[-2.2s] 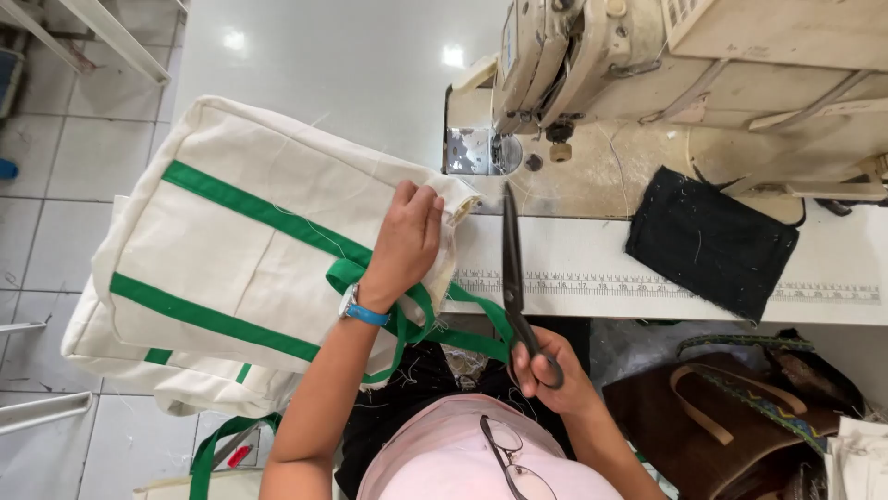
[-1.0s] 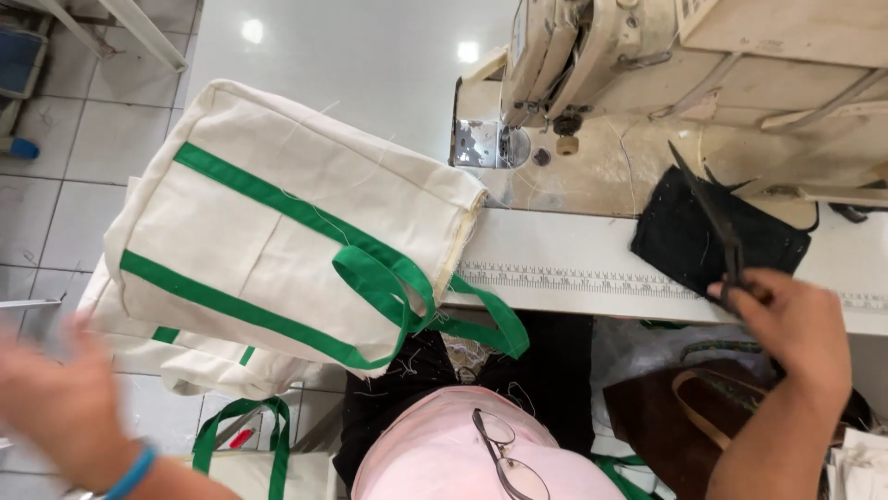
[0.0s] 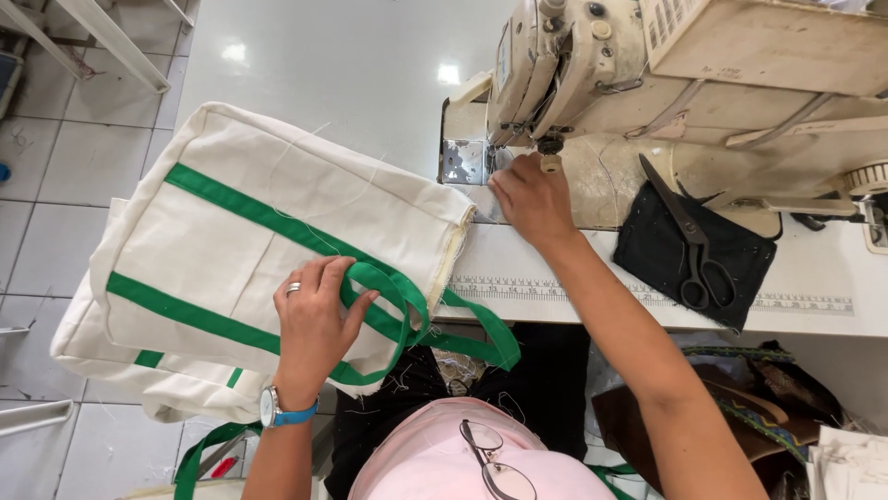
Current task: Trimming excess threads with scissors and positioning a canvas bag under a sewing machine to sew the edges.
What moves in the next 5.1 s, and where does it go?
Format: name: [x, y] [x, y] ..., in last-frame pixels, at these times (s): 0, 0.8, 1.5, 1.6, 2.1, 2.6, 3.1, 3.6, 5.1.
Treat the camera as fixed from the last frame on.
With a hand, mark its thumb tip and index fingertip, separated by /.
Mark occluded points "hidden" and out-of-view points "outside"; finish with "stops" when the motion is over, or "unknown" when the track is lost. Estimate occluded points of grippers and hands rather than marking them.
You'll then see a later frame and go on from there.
white canvas tote bag with green handles: [284, 247] [298, 261] [298, 240] [298, 236] [311, 245] [314, 238] [313, 240] [309, 243] [311, 249]
large black scissors: [691, 236] [691, 236] [691, 236] [691, 236] [691, 236] [688, 236] [679, 285] [536, 332] [697, 244]
left hand: [376, 293]/[353, 260] [92, 44]/[63, 13] [218, 161]/[208, 155] [222, 159]/[213, 153] [473, 332]/[475, 314] [445, 311]/[458, 317] [452, 303]/[451, 306] [452, 303]/[453, 302] [342, 142]/[349, 134]
right hand: [497, 174]/[500, 181] [442, 315]/[427, 287] [541, 353]/[542, 332] [536, 345]/[533, 319] [481, 264]/[456, 253] [701, 287]/[705, 260] [682, 329]/[700, 323] [578, 381]/[579, 363] [448, 281]/[437, 247]

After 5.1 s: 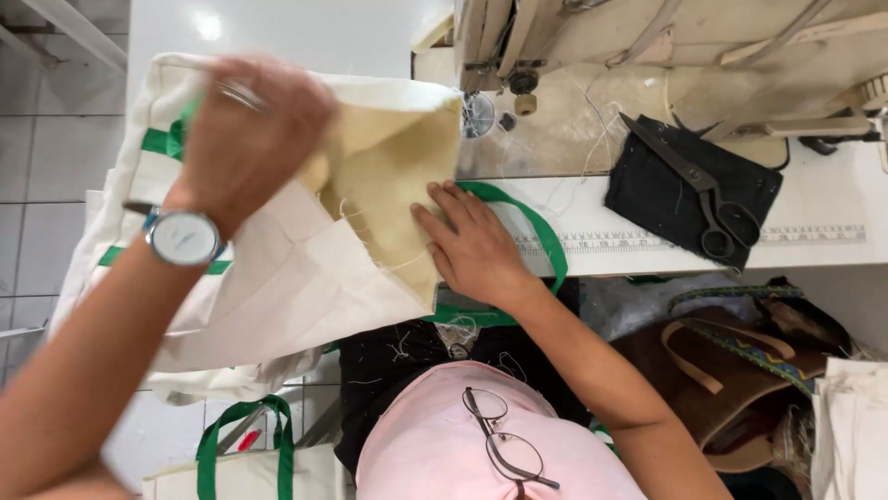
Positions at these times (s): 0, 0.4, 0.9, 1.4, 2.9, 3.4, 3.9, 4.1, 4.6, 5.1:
white canvas tote bag with green handles: [284, 222] [289, 220] [313, 224] [317, 212] [309, 213] [320, 215] [315, 208] stops
left hand: [291, 100]/[298, 91] [407, 149]/[417, 118] [425, 112]/[455, 87] [411, 176]/[425, 161] [400, 190]/[396, 188] [425, 194]/[422, 188] [422, 188]/[418, 182] [418, 174]/[413, 166] [485, 300]/[472, 297] [441, 175]/[429, 130]
right hand: [432, 244]/[417, 209] [444, 232]/[424, 195] [464, 203]/[451, 154] [489, 181]/[464, 168] [436, 190]/[431, 160] [462, 177]/[485, 176] [471, 186]/[445, 184] [445, 193]/[429, 187] [442, 203]/[423, 195] [443, 209]/[430, 202]

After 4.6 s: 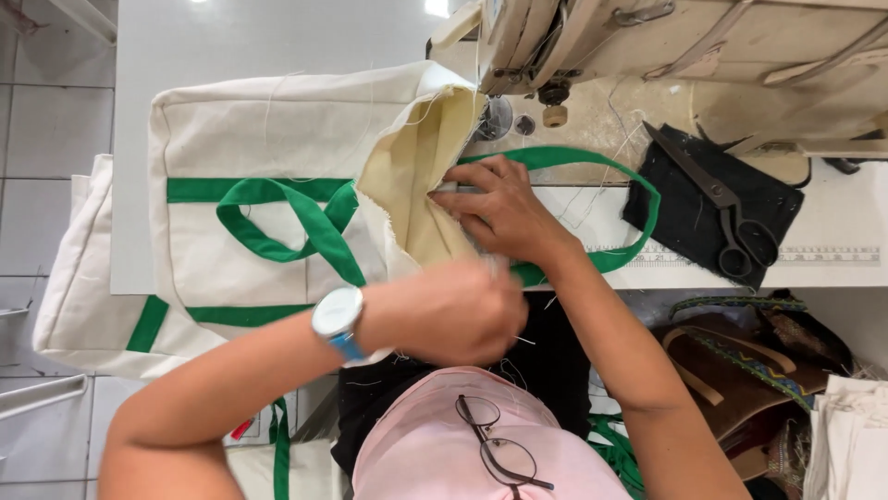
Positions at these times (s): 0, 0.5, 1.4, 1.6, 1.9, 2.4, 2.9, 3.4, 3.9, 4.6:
white canvas tote bag with green handles: [322, 211] [325, 214] [313, 208] [317, 208] [309, 207] [317, 196] [319, 191] [325, 204] [329, 212] [332, 216]
left hand: [504, 324]/[490, 319] [455, 182]/[444, 132] [451, 187]/[452, 156] [446, 191]/[451, 160] [446, 195]/[436, 134] [455, 178]/[452, 104] [458, 177]/[455, 124] [445, 183]/[456, 124] [436, 184]/[456, 130] [453, 174]/[454, 143]
right hand: [456, 213]/[436, 204] [457, 219]/[443, 211] [458, 221]/[446, 211] [496, 170]/[487, 157] [496, 133]/[498, 126] [517, 106]/[520, 101] [551, 113]/[568, 118] [491, 175]/[481, 174] [464, 173]/[465, 169] [474, 176]/[471, 168]

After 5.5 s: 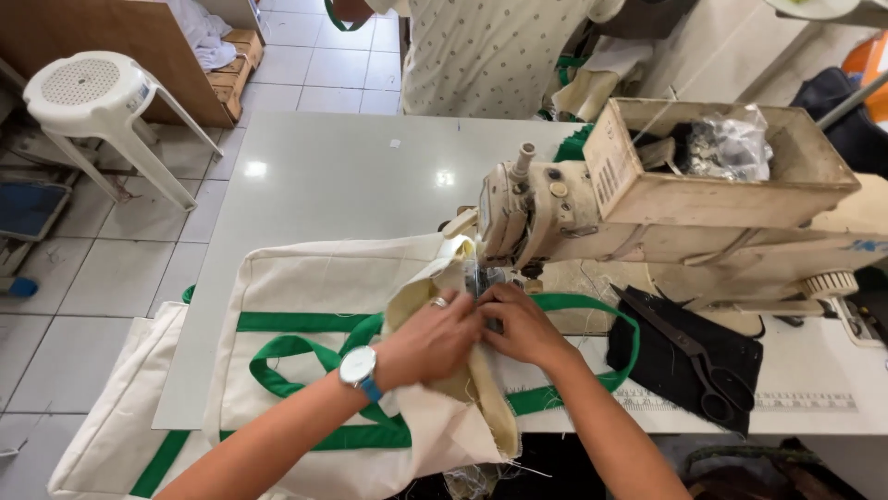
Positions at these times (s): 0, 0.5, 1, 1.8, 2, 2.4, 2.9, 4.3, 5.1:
white canvas tote bag with green handles: [354, 364] [359, 359] [359, 356] [362, 336] [366, 330] stops
large black scissors: [690, 353] [690, 353] [690, 353] [690, 353] [690, 353] [690, 353] [690, 353] [690, 354] [706, 429]
left hand: [469, 347]/[464, 340] [492, 347]/[485, 349] [464, 335]/[461, 313] [475, 316]/[469, 281] [478, 310]/[467, 278] [477, 309]/[466, 278] [476, 303]/[465, 274] [475, 307]/[461, 277] [461, 315]/[465, 318]
right hand: [474, 328]/[476, 323] [479, 338]/[479, 322] [461, 358]/[472, 314] [488, 324]/[484, 301] [495, 313]/[488, 297] [539, 264]/[515, 258] [531, 287]/[535, 278] [727, 402]/[730, 376] [713, 475]/[710, 475]

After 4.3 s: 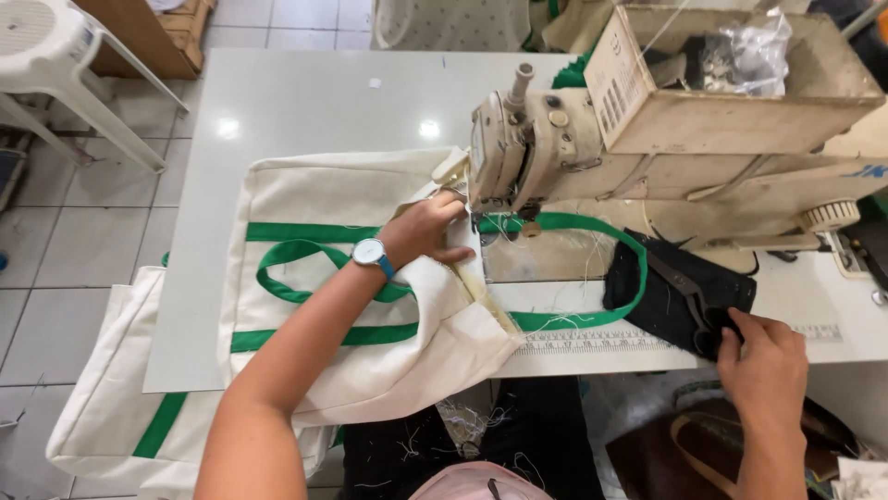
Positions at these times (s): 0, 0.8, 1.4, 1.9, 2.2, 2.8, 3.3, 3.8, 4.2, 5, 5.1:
large black scissors: [690, 292] [704, 362] [676, 347] [520, 294] [514, 284] [571, 308] [700, 325] [718, 300] [700, 275] [715, 289] [715, 289]
left hand: [474, 253]/[459, 223] [462, 260]/[466, 264] [456, 263]/[460, 259] [456, 262]/[460, 260] [457, 262]/[460, 259] [462, 268]/[464, 260] [503, 258]/[524, 216] [510, 256]/[518, 250] [523, 444]/[517, 448] [559, 401]/[556, 390] [539, 386]/[541, 340]
right hand: [725, 336]/[729, 311] [711, 404]/[707, 404] [643, 419]/[628, 416] [554, 325]/[536, 352] [539, 286]/[524, 317] [595, 356]/[591, 372] [704, 377]/[728, 400] [724, 347]/[733, 360] [718, 324]/[726, 317] [585, 343]/[571, 332] [558, 340]/[546, 318]

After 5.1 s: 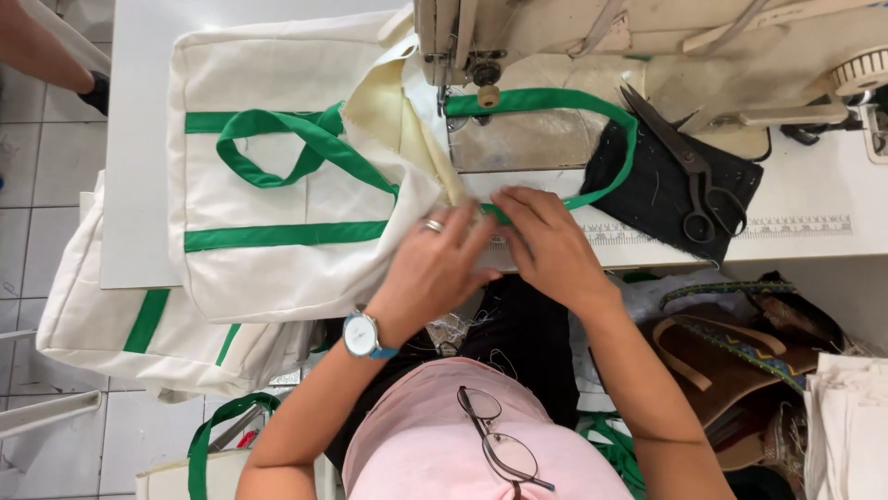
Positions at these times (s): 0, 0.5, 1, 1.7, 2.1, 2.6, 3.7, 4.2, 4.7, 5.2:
large black scissors: [691, 164] [691, 164] [691, 164] [674, 147] [680, 146] [580, 183] [496, 181] [508, 191] [668, 199] [699, 179]
left hand: [489, 275]/[489, 226] [424, 272]/[410, 281] [441, 257]/[440, 238] [399, 159]/[399, 160] [399, 146]/[394, 128] [400, 147]/[394, 151] [387, 139]/[386, 147] [386, 142]/[387, 148] [231, 324]/[227, 329] [320, 473]/[314, 439]
right hand: [510, 227]/[497, 202] [503, 222]/[495, 206] [442, 168]/[444, 163] [657, 167]/[682, 138] [680, 156]/[688, 142] [549, 171]/[551, 163] [440, 180]/[469, 184] [449, 202]/[480, 202] [601, 167]/[618, 176] [663, 165]/[674, 134]

